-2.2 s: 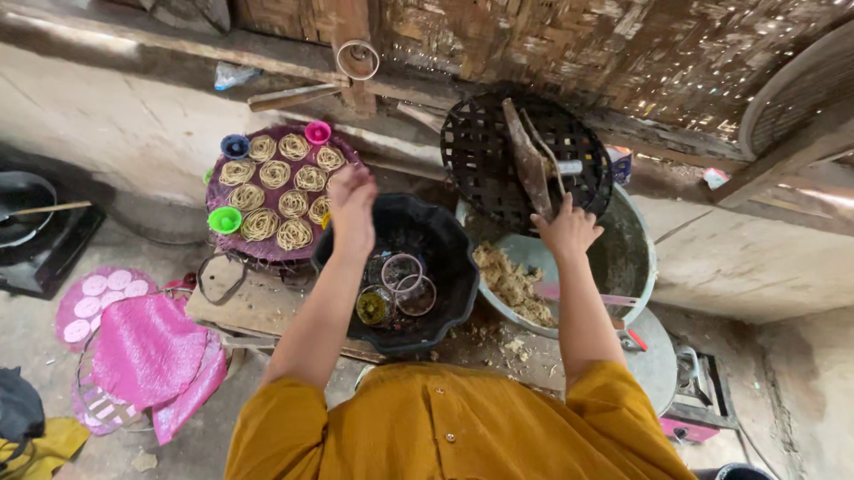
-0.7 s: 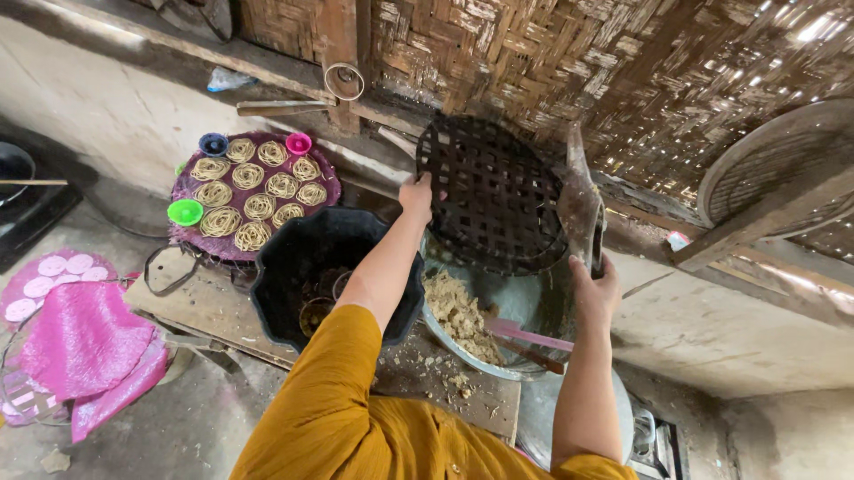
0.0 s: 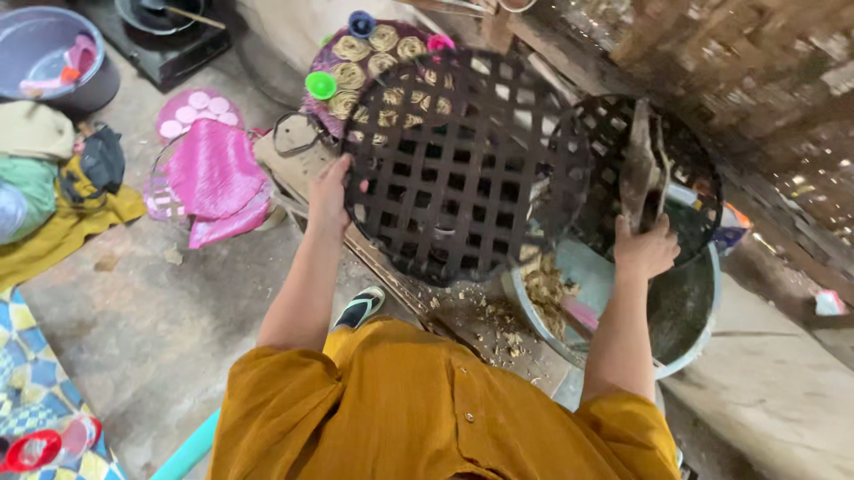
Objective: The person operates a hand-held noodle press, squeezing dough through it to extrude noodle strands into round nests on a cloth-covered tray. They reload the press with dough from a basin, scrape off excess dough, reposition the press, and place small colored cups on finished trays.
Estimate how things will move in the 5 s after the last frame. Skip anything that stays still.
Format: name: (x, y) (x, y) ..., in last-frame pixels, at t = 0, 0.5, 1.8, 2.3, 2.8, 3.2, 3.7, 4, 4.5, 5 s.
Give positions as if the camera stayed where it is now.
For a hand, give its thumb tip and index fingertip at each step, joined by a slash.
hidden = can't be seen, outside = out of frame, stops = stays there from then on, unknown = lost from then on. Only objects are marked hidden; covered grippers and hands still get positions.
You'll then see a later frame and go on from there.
round black woven bamboo tray: (464, 165) (457, 193) hidden hidden (476, 179) (433, 198) (458, 279) (485, 264) (500, 220) (494, 219)
round magenta cloth liner: (215, 168) (215, 168) (215, 168) (203, 154) (178, 104) (341, 109) (422, 177) (421, 191) (418, 177) (408, 167)
wooden press handle with metal barrel: (660, 180) (627, 177) stops
wooden press handle with plunger: (639, 171) (608, 164) (608, 164) (608, 164) (608, 164) (608, 164) (608, 164) (608, 164) (608, 164) (615, 145)
left hand: (350, 146)/(360, 147) (345, 156)/(356, 159) (174, 116)/(165, 126) (170, 122)/(168, 129) (130, 59)/(128, 45) (330, 145)/(347, 146) (419, 293)/(436, 287) (363, 213)/(367, 192) (344, 163)/(327, 117) (337, 158)/(325, 110)
right hand: (616, 209)/(676, 205) (493, 216)/(516, 180) unknown

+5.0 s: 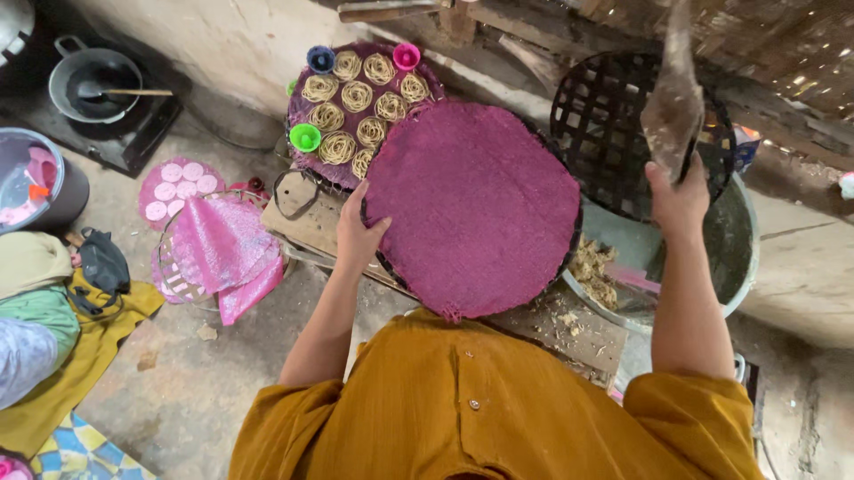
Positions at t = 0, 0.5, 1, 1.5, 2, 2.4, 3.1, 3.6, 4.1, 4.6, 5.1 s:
wooden press handle with metal barrel: (691, 136) (534, 264) (506, 245) (501, 248) (493, 257) (520, 259) (522, 246) (508, 234) (477, 221) (639, 192) (622, 250)
wooden press handle with plunger: (671, 109) (569, 234) (527, 222) (527, 223) (521, 245) (547, 249) (553, 240) (529, 214) (491, 194) (698, 174) (763, 275)
left hand: (392, 218)/(365, 175) (443, 104)/(525, 104) (413, 115)/(465, 93) (401, 116)/(448, 119) (378, 135)/(440, 112) (442, 147)/(511, 143) (505, 240)/(496, 253) (366, 91)/(435, 82) (331, 105)/(392, 96) (618, 200)/(615, 191) (619, 250)/(618, 238)
right hand: (646, 153)/(687, 131) (631, 315)/(576, 308) (583, 267)/(564, 293) (601, 287)/(590, 305) (596, 304)/(583, 310) (610, 316)/(597, 316) (611, 307)/(593, 300) (590, 250)/(555, 281) (556, 231)/(548, 261) (704, 186)/(721, 159) (797, 280)/(841, 265)

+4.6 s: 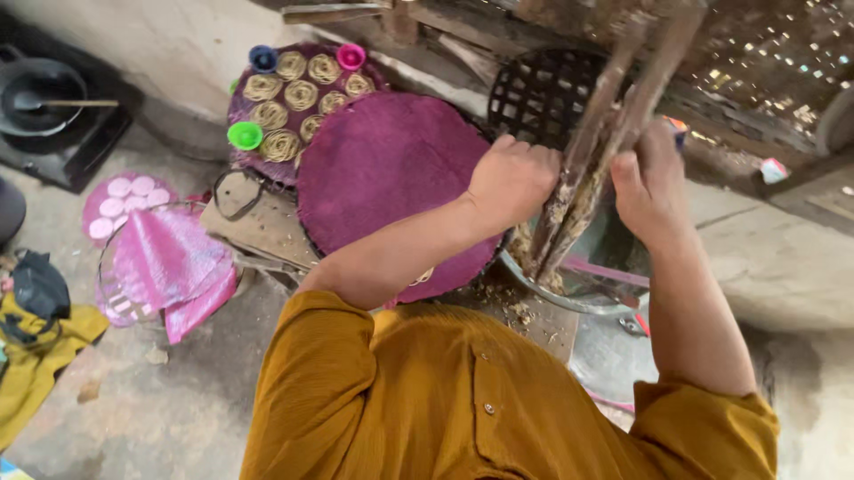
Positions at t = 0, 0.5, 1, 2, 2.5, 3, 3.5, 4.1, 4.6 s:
wooden press handle with metal barrel: (568, 173) (571, 230) (507, 156) (495, 153) (500, 160) (433, 166) (561, 220) (566, 208) (554, 190)
wooden press handle with plunger: (617, 149) (702, 240) (640, 210) (635, 190) (639, 206) (551, 231) (522, 275) (528, 269) (533, 255)
wooden dough spatula: hidden hidden hidden hidden hidden (584, 273) (668, 258) (712, 247) (726, 210)
left hand: (543, 175)/(539, 167) (549, 227)/(547, 216) (558, 189)/(561, 162) (537, 180)/(539, 147) (543, 189)/(547, 157) (482, 199)/(484, 163) (556, 229)/(557, 204) (559, 223)/(555, 196) (542, 203)/(546, 176)
right hand: (609, 149)/(624, 123) (706, 239)/(740, 219) (662, 254)/(672, 241) (541, 236)/(534, 202) (531, 235)/(523, 207) (602, 292)/(592, 274) (706, 269)/(659, 278) (670, 240)/(647, 209) (755, 234)/(755, 200)

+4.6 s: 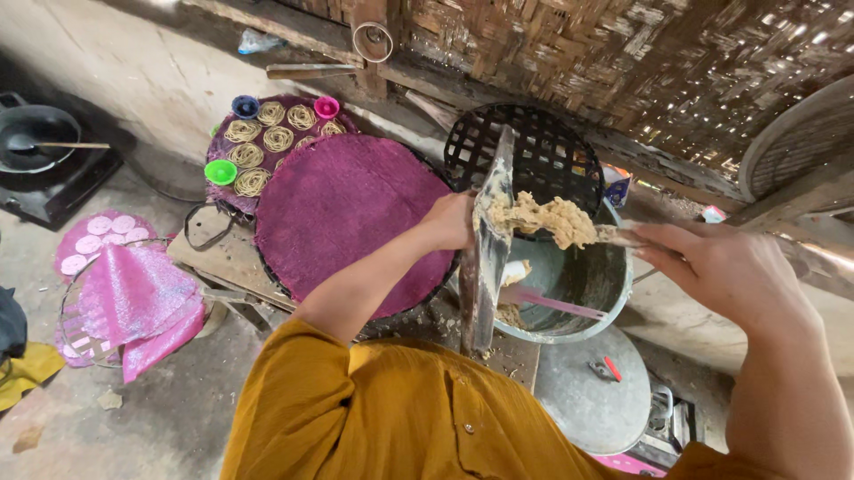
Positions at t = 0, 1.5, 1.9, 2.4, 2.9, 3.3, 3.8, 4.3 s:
wooden press handle with metal barrel: (491, 224) (494, 239) (481, 223) (499, 234) (496, 228) (496, 240) (495, 234) (487, 229)
wooden dough spatula: (627, 237) (608, 230) (623, 220) (608, 243) (628, 248) (609, 244) (629, 233) (630, 249)
left hand: (480, 235)/(484, 212) (483, 258)/(489, 230) (478, 233)/(476, 213) (490, 245)/(489, 223) (494, 243)/(492, 222) (492, 248)/(489, 230) (493, 245)/(491, 224) (481, 238)/(476, 220)
right hand: (643, 255)/(642, 226) (569, 241)/(573, 235) (621, 222)/(633, 215) (573, 250)/(566, 236) (630, 256)/(648, 243) (556, 252)/(555, 245) (621, 222)/(632, 221) (600, 251)/(600, 242)

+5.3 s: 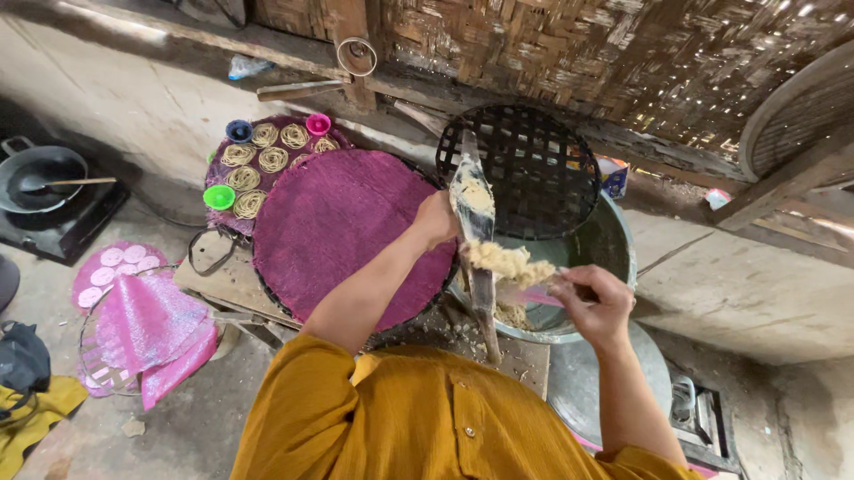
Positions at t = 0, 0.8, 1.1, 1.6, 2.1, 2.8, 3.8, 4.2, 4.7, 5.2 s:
wooden press handle with metal barrel: (472, 200) (462, 204) (392, 167) (337, 158) (283, 172) (333, 260) (325, 223) (357, 262) (333, 252) (326, 251)
wooden press handle with plunger: (482, 283) (479, 281) (476, 271) (451, 237) (419, 218) (450, 232) (392, 191) (400, 190) (367, 217) (360, 222)
wooden dough spatula: (550, 276) (554, 262) (579, 243) (535, 290) (528, 300) hidden hidden hidden hidden hidden
left hand: (479, 219)/(470, 202) (482, 208)/(487, 201) (429, 205)/(434, 180) (376, 177)/(378, 157) (339, 190)/(331, 166) (353, 286)/(354, 242) (315, 251)/(324, 167) (275, 191)/(261, 81) (208, 150)/(244, 147) (160, 163)/(198, 157)
right hand: (558, 275)/(568, 266) (562, 265)/(571, 255) (576, 256)/(586, 244) (540, 301)/(545, 289) (535, 306)/(539, 304) (458, 269)/(428, 226) (427, 264)/(393, 240) (495, 238)/(427, 285) (423, 249)/(412, 263) (459, 270)/(443, 272)

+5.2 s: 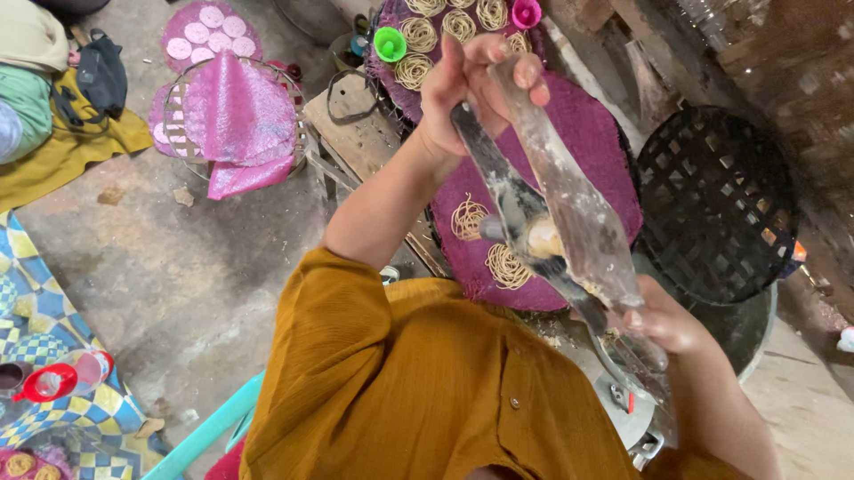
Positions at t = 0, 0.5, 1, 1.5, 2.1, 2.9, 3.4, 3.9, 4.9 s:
wooden press handle with metal barrel: (523, 224) (517, 233) (525, 201) (555, 213) (565, 205) (590, 207) (590, 246) (590, 253) (618, 257)
wooden press handle with plunger: (584, 220) (577, 233) (572, 200) (603, 204) (614, 206) (637, 213) (631, 244) (626, 257) (657, 265)
left hand: (443, 37)/(500, 63) (438, 56)/(488, 89) (477, 20)/(548, 3) (529, 16)/(581, 14) outside outside (600, 52)/(660, 60) (595, 51)/(659, 51) (638, 62)/(699, 79)
right hand: (627, 313)/(585, 283) (618, 326)/(577, 296) (599, 280)/(573, 258) (635, 282)/(601, 268) (634, 291)/(621, 268) (640, 302)/(619, 272) (637, 309)/(618, 306) (639, 339)/(625, 326) (669, 345)/(644, 327)

